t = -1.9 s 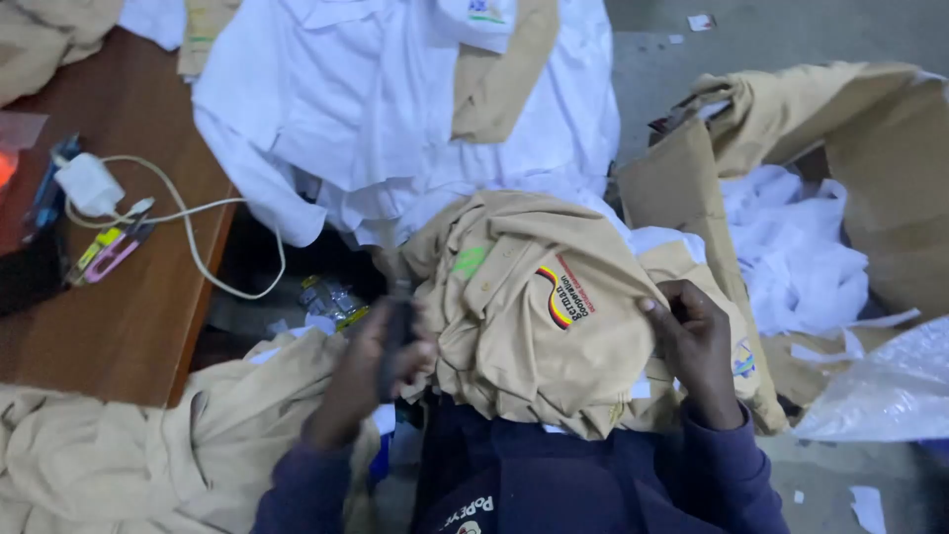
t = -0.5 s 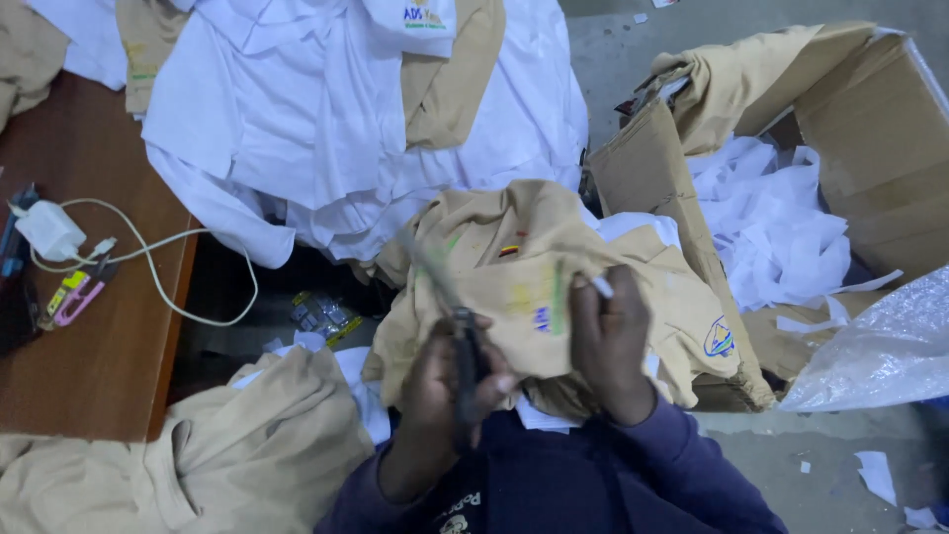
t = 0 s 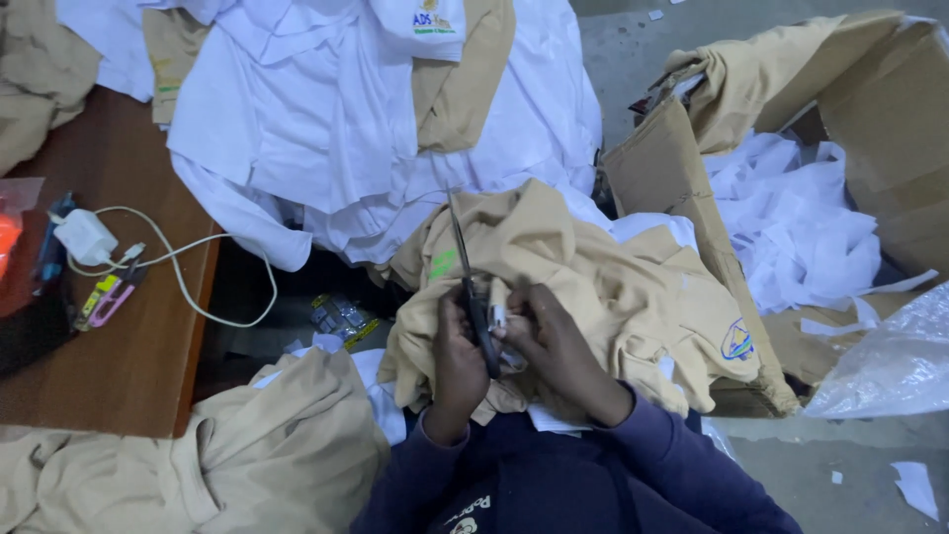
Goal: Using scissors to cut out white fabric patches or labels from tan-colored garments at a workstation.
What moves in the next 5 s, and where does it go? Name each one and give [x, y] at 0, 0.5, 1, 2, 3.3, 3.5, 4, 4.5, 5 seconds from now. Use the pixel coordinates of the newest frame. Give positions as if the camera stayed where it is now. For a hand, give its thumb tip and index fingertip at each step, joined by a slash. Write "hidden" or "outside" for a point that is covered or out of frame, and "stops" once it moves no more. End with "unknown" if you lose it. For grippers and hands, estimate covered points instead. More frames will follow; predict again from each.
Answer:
black-handled scissors: [470, 289] [472, 283] [467, 307] [396, 259] [518, 244] [513, 272] [608, 308] [546, 384] [503, 418]
tan polo shirt with embroidered logos: [526, 297] [506, 298] [519, 294] [501, 297] [509, 315] [511, 315] [517, 293] [524, 289] [500, 294]
left hand: [504, 328]/[471, 288] [504, 385]/[524, 312] [505, 366]/[509, 331] [456, 291]/[420, 262] [551, 313]/[525, 258] [552, 333]/[522, 282] [604, 388]/[600, 316] [535, 430]/[550, 410] [486, 479]/[499, 433]
right hand: [500, 325]/[512, 301] [519, 325]/[508, 307] [540, 361]/[541, 381] [563, 342]/[575, 344] [611, 258]/[618, 250] [614, 324]/[613, 321] [572, 393]/[583, 339] [624, 359]/[621, 358] [602, 363]/[599, 358]

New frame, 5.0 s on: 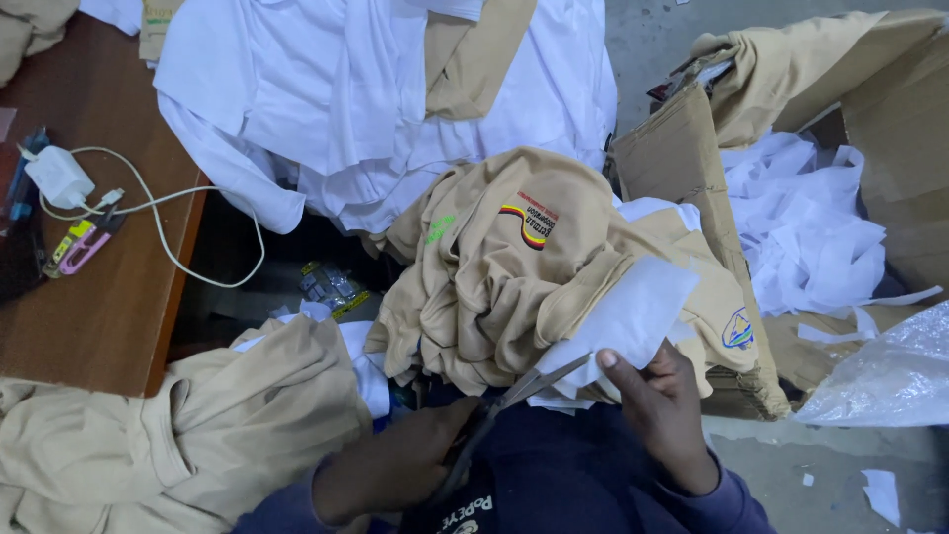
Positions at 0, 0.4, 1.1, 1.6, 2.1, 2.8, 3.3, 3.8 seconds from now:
black-handled scissors: [497, 403] [505, 398] [534, 379] [533, 339] [544, 264] [543, 222] [496, 273] [508, 310]
tan polo shirt with embroidered logos: [504, 274] [505, 273] [503, 271] [495, 265] [521, 263] [522, 272] [524, 266] [506, 282]
white backing scrap: [630, 319] [626, 340] [600, 376] [593, 355] [846, 206] hidden hidden hidden
white backing scrap: hidden hidden hidden hidden [611, 335] [569, 357] [580, 364] [573, 240]
left hand: [475, 465]/[491, 419] [490, 453]/[496, 409] [514, 440]/[507, 399] [518, 401]/[528, 329] [549, 316]/[529, 269] [554, 273]/[547, 240] [509, 338]/[500, 296] [536, 377]/[530, 333]
right hand: [606, 355]/[604, 349] [587, 377]/[585, 384] [561, 410]/[559, 384] [557, 410]/[554, 366] [803, 225]/[863, 237] [633, 353]/[625, 343] [646, 354]/[626, 346] [604, 293]/[585, 282]

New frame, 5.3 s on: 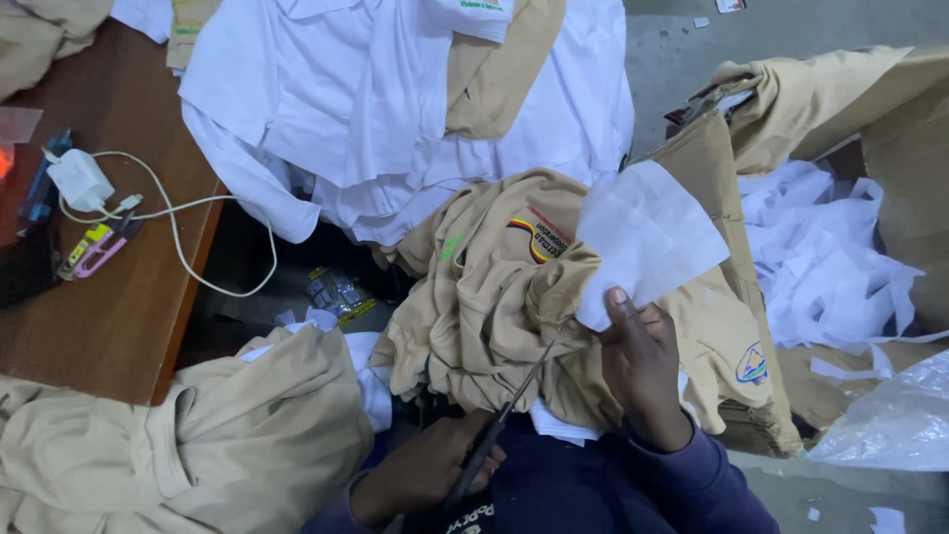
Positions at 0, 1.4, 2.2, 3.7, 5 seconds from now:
black-handled scissors: [501, 415] [488, 391] [470, 423] [489, 439] [613, 374]
tan polo shirt with embroidered logos: [504, 297] [505, 294] [496, 297] [509, 300] [539, 299]
white backing scrap: [645, 240] [598, 348] [577, 392] [562, 458] [718, 256]
left hand: [498, 477]/[509, 430] [431, 438]/[447, 386] [448, 478]/[447, 410] [433, 491]/[461, 436] [615, 430]/[615, 412]
right hand: [614, 291]/[590, 319] [560, 345]/[558, 345] [567, 397]/[565, 396] [576, 430]/[582, 430] [725, 254]/[711, 244]

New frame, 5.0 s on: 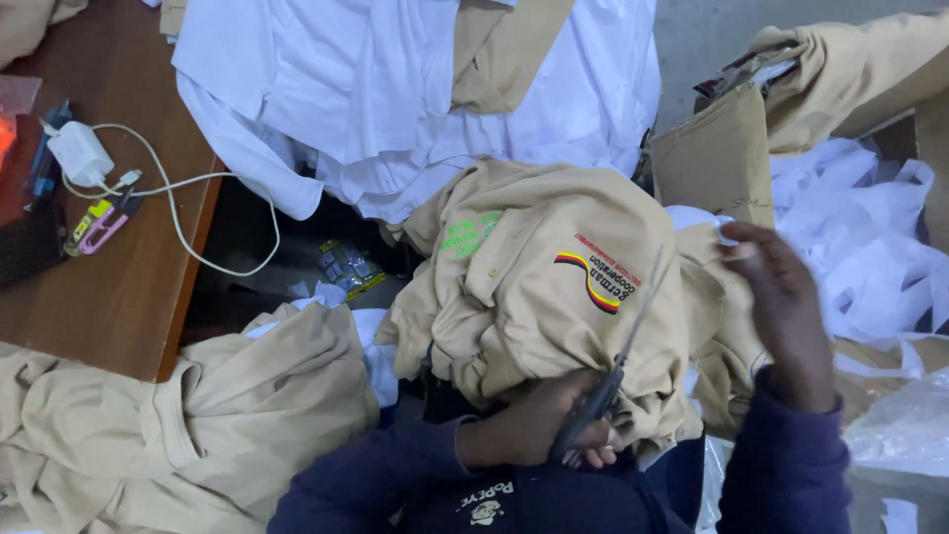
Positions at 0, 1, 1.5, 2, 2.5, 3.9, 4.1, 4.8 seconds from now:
black-handled scissors: [615, 371] [460, 289] [556, 289] [540, 281] [540, 273] [534, 290] [534, 263] [449, 247]
tan polo shirt with embroidered logos: [541, 289] [543, 300] [547, 306] [558, 313] [558, 316] [545, 314] [552, 309] [543, 291]
left hand: [615, 430]/[615, 410] [480, 324]/[463, 288] [582, 364]/[566, 312] [583, 353]/[565, 294] [589, 330]/[552, 281] [542, 313]/[538, 278] [562, 331]/[539, 269] [514, 306]/[506, 265]
right hand: [745, 246]/[730, 233] [652, 296]/[629, 281] [622, 392]/[609, 323] [725, 311]/[626, 286] [651, 379]/[617, 325] [667, 351]/[584, 324] [667, 404]/[595, 379] [635, 287]/[613, 292]

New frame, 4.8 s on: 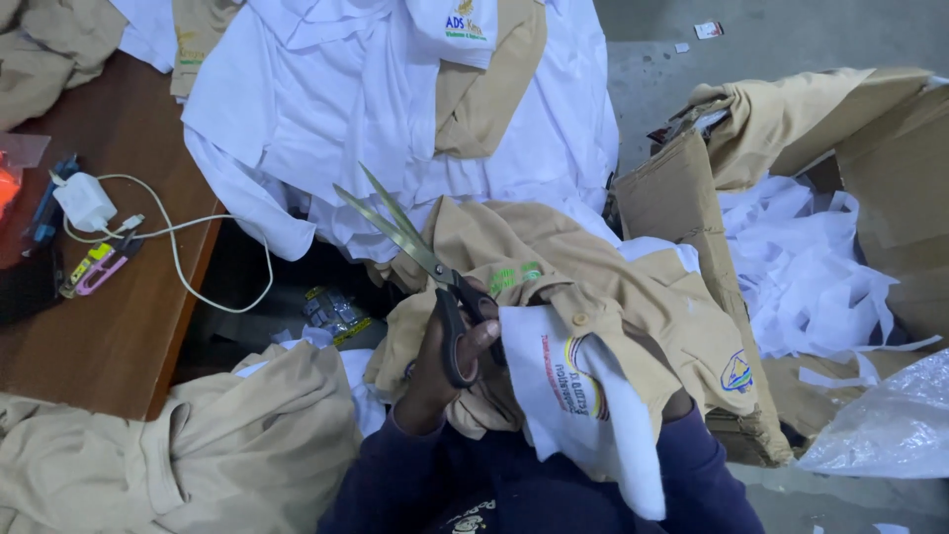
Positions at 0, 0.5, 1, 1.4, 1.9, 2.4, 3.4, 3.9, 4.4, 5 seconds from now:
black-handled scissors: [440, 273] [464, 264] [507, 267] [545, 262] [532, 261] [485, 326] [521, 402] [535, 382] [520, 391] [521, 395]
tan polo shirt with embroidered logos: [526, 311] [537, 331] [519, 341] [508, 333] [512, 332] [500, 322] [490, 314] [494, 306] [490, 307] [483, 309]
white backing strip: hidden hidden hidden hidden [605, 340] [572, 285] [593, 286] [596, 285] [585, 291] [586, 295]
white backing patch with logo stitching: [578, 389] [575, 339] [566, 357] [601, 346] [591, 320] hidden hidden hidden hidden hidden
left hand: [501, 324]/[492, 289] [521, 301]/[481, 273] [529, 318]/[505, 281] [564, 334]/[549, 290] [551, 327]/[535, 280] [502, 377]/[504, 350] [519, 463]/[519, 444] [542, 435]/[540, 415] [519, 455]/[532, 419] [528, 453]/[529, 431]
right hand: [608, 305]/[589, 313] [675, 280]/[683, 272] [597, 333]/[615, 283] [511, 405]/[563, 362] [606, 358]/[600, 377] [567, 297]/[555, 313] [592, 310]/[576, 320] [591, 319]/[574, 328] [579, 326]/[571, 342] [575, 331]/[569, 350]

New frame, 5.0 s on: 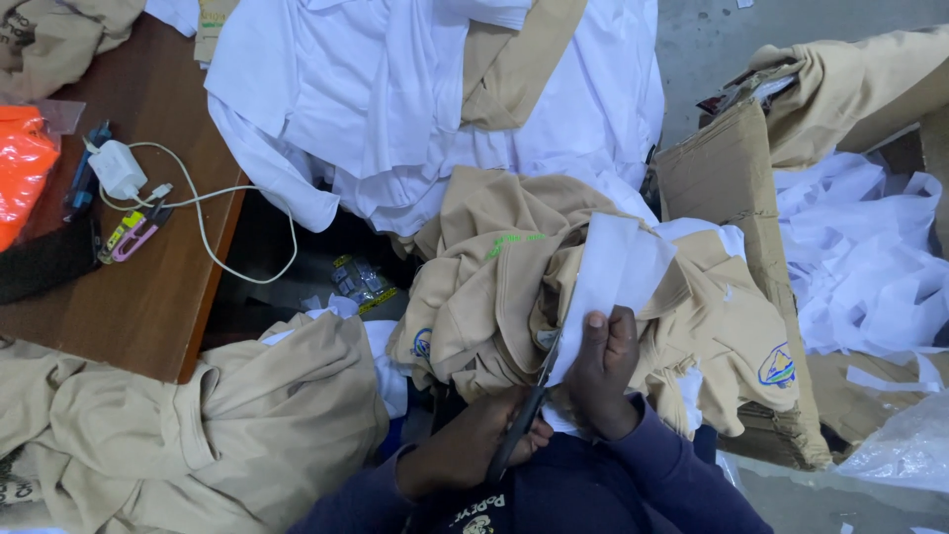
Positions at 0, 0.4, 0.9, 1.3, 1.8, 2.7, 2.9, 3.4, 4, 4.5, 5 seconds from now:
black-handled scissors: [540, 381] [544, 364] [545, 316] [519, 177] [510, 171] [528, 283] [520, 280] [559, 281] [544, 399] [573, 378] [586, 363]
tan polo shirt with embroidered logos: [504, 289] [504, 285] [515, 283] [547, 297] [583, 296] [525, 304] [519, 298] [527, 293] [529, 295] [529, 292] [519, 285]
white backing strip: [615, 279] [605, 288] [600, 293] [655, 319] [914, 273] hidden hidden hidden hidden hidden hidden
white backing patch with logo stitching: hidden hidden hidden [593, 296] [585, 289] [581, 286] [607, 280] [632, 274] [676, 267] [681, 268] [672, 288]
left hand: [543, 441]/[547, 418] [542, 425]/[552, 404] [539, 378]/[554, 351] [545, 246]/[519, 190] [554, 226]/[539, 196] [576, 334]/[554, 317] [566, 328]/[541, 303] [559, 338]/[554, 294] [516, 450]/[524, 435] [553, 435]/[563, 407] [566, 420]/[571, 346]
right hand: [601, 317]/[594, 336] [594, 329]/[585, 349] [585, 334]/[583, 345] [681, 313]/[673, 336] [941, 273]/[927, 298] [633, 223]/[639, 221] [663, 270]/[686, 258] [572, 335]/[577, 321] [676, 295]/[647, 310] [668, 311]/[641, 305] [648, 342]/[632, 355]

